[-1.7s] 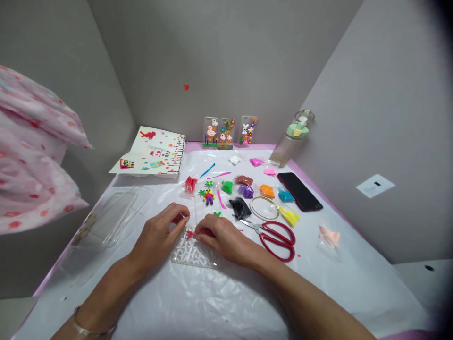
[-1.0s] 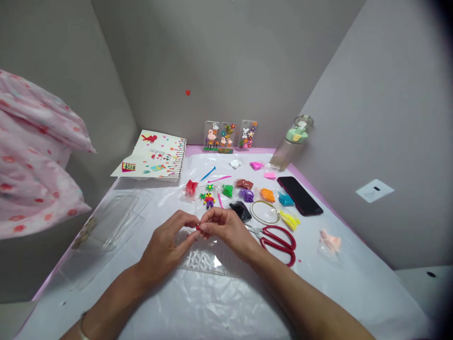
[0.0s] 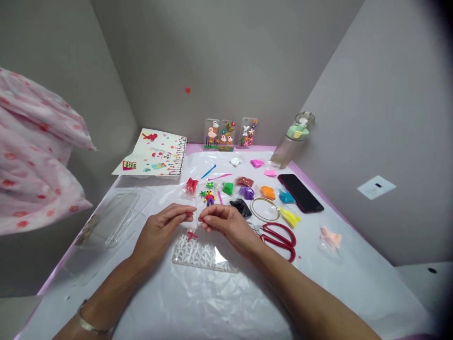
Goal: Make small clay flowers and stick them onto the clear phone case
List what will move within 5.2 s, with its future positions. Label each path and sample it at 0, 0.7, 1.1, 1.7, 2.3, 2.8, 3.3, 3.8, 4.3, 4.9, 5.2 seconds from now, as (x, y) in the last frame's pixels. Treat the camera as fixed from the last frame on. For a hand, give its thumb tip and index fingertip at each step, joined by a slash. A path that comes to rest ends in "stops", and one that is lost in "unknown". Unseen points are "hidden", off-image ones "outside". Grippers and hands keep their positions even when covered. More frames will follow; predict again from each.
small red clay piece: (200, 220) (201, 221) (201, 221) (200, 222) (196, 222) (198, 223) (197, 223) (197, 222) (196, 228) hidden hidden
left hand: (188, 214)/(195, 210) (189, 214)/(189, 215) (186, 211)/(181, 228) (185, 209)/(177, 228) (196, 221)/(194, 219) (198, 222)/(195, 212) (196, 223)/(193, 212) (195, 224)/(199, 225) (188, 218)/(188, 212) stops
right hand: (202, 218)/(200, 217) (202, 219)/(201, 219) (202, 220)/(201, 220) (201, 218)/(200, 220) (197, 223)/(200, 226) (197, 223)/(201, 223) (197, 221)/(196, 227) (198, 220)/(199, 226) (198, 227)/(197, 230) (197, 231)/(194, 231) (197, 231)/(194, 231)

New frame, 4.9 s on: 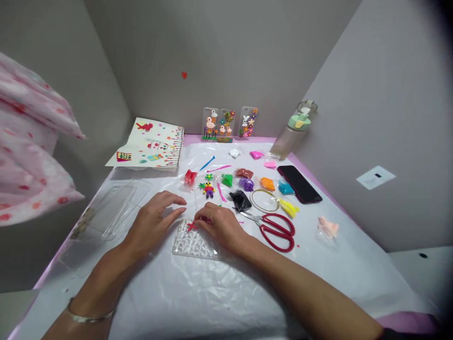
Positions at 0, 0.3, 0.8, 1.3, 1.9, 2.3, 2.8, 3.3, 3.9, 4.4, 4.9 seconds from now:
left hand: (184, 208)/(186, 206) (184, 209)/(187, 207) (187, 210)/(191, 205) (201, 219)/(204, 210) (196, 217)/(202, 215) (196, 217)/(201, 214) (192, 219)/(195, 222) (190, 206)/(192, 201) (191, 205)/(193, 201) (188, 204)/(188, 211) (188, 204)/(180, 223)
right hand: (197, 223)/(194, 223) (197, 223)/(193, 223) (201, 210)/(195, 208) (209, 193)/(198, 203) (196, 217)/(194, 206) (197, 214)/(198, 207) (194, 218)/(195, 212) (200, 217)/(196, 214) (202, 210)/(202, 210) (202, 208)/(203, 211) (199, 212)/(208, 222)

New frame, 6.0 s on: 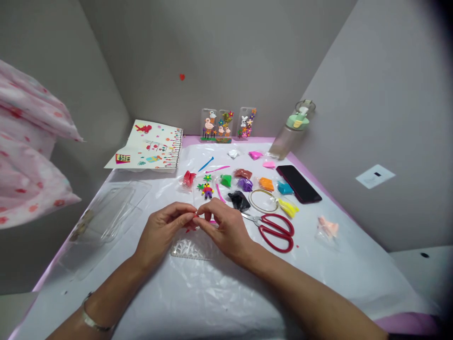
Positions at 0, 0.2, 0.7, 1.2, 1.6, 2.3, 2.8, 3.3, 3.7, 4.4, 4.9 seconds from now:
bag of red clay: (189, 178) (189, 178) (189, 178) (189, 178) (189, 178) (189, 178) (189, 178) (189, 178) (185, 177) (176, 191) (174, 188)
small red clay piece: (195, 214) (194, 216) (195, 224) hidden hidden hidden hidden hidden hidden hidden hidden
left hand: (195, 213)/(195, 213) (194, 211)/(193, 207) (174, 197)/(176, 200) (176, 199)/(177, 204) (176, 200)/(176, 205) (178, 201)/(179, 206) (184, 206)/(185, 208) (187, 208)/(189, 205) (176, 197)/(177, 198) (172, 196)/(177, 191) (176, 193)/(173, 179)
right hand: (194, 219)/(196, 221) (196, 216)/(196, 219) (197, 227)/(196, 227) (196, 227)/(194, 226) (195, 226)/(194, 225) (204, 226)/(197, 225) (205, 217)/(198, 211) (193, 210)/(188, 205) (186, 192)/(187, 182) (182, 192)/(176, 190) (185, 187)/(178, 181)

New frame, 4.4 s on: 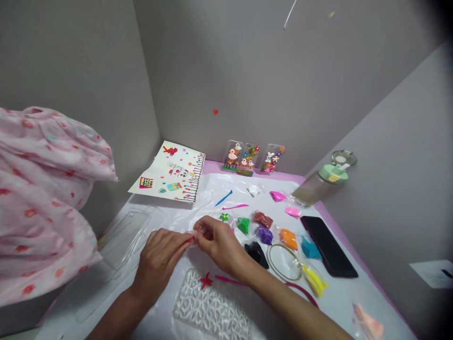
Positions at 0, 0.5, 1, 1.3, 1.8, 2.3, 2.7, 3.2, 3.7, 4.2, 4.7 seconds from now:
bag of red clay: (191, 238) (191, 241) (200, 253) (208, 243) (211, 249) (202, 185) stops
bag of yellow clay: (314, 280) (314, 280) (314, 280) (314, 280) (314, 280) (312, 277) (302, 263) (234, 265) (219, 260) (217, 265) (223, 265)
left hand: (187, 243)/(193, 239) (192, 249)/(192, 232) (208, 234)/(202, 236) (213, 226)/(210, 228) (217, 233)/(216, 241) (205, 203)/(207, 196) (230, 245)/(232, 249) (219, 256)/(217, 257) (210, 254)/(203, 249) (212, 269)/(219, 262) (215, 286)/(212, 292)
right hand: (197, 239)/(192, 236) (203, 243)/(197, 235) (213, 243)/(211, 242) (220, 228)/(221, 236) (221, 235)/(223, 244) (305, 256)/(304, 256) (303, 269)/(305, 268) (240, 270)/(233, 267) (231, 267)/(223, 267) (230, 271)/(222, 273) (234, 268)/(228, 271)

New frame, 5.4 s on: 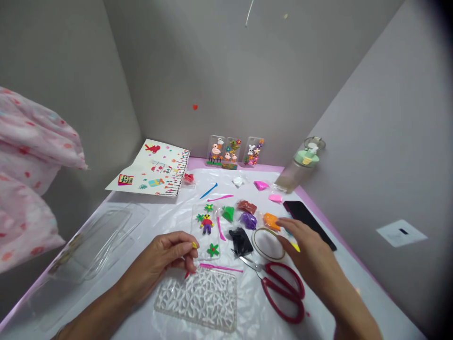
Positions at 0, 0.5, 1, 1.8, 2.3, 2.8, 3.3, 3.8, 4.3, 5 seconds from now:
small yellow clay ball: (194, 246) (206, 260) (205, 261) (204, 262) (199, 258) hidden hidden hidden hidden (193, 269)
left hand: (197, 243)/(198, 250) (207, 255)/(211, 269) (202, 252)/(211, 269) (188, 243)/(193, 246) (188, 244)/(194, 248) (189, 247)/(193, 250) (198, 260)/(206, 262) (191, 257)/(196, 263) (189, 263)/(194, 270) (191, 265)/(194, 273)
right hand: (279, 239)/(272, 229) (205, 261)/(202, 260) (209, 261)/(202, 250) (195, 266)/(197, 272) (198, 258)/(193, 264) (194, 261)/(194, 262) (198, 250)/(198, 240) (205, 248)/(202, 251) (204, 253)/(200, 259) (203, 255)/(199, 264)

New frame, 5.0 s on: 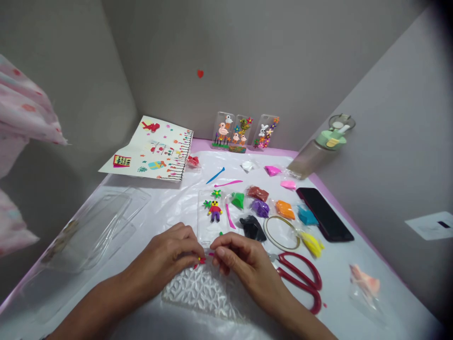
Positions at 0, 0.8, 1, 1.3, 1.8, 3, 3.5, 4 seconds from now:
red clay flower: (200, 261) (200, 261) (201, 252) (201, 251) (204, 247) (211, 248) (215, 245) (215, 247)
small yellow clay ball: (202, 260) (200, 259) (201, 250) (201, 249) (205, 246) (211, 248) (216, 242) (218, 246)
left hand: (199, 256)/(203, 265) (198, 255)/(200, 265) (196, 251)/(198, 259) (194, 251)/(193, 253) (198, 246)/(202, 251) (209, 250)/(206, 241) (207, 254)/(206, 255) (205, 250)/(210, 250)
right hand: (215, 248)/(210, 257) (215, 250)/(211, 257) (217, 249)/(212, 257) (217, 250)/(211, 256) (217, 246)/(213, 246) (213, 254)/(218, 249) (217, 248)/(218, 239) (214, 253)/(215, 241)

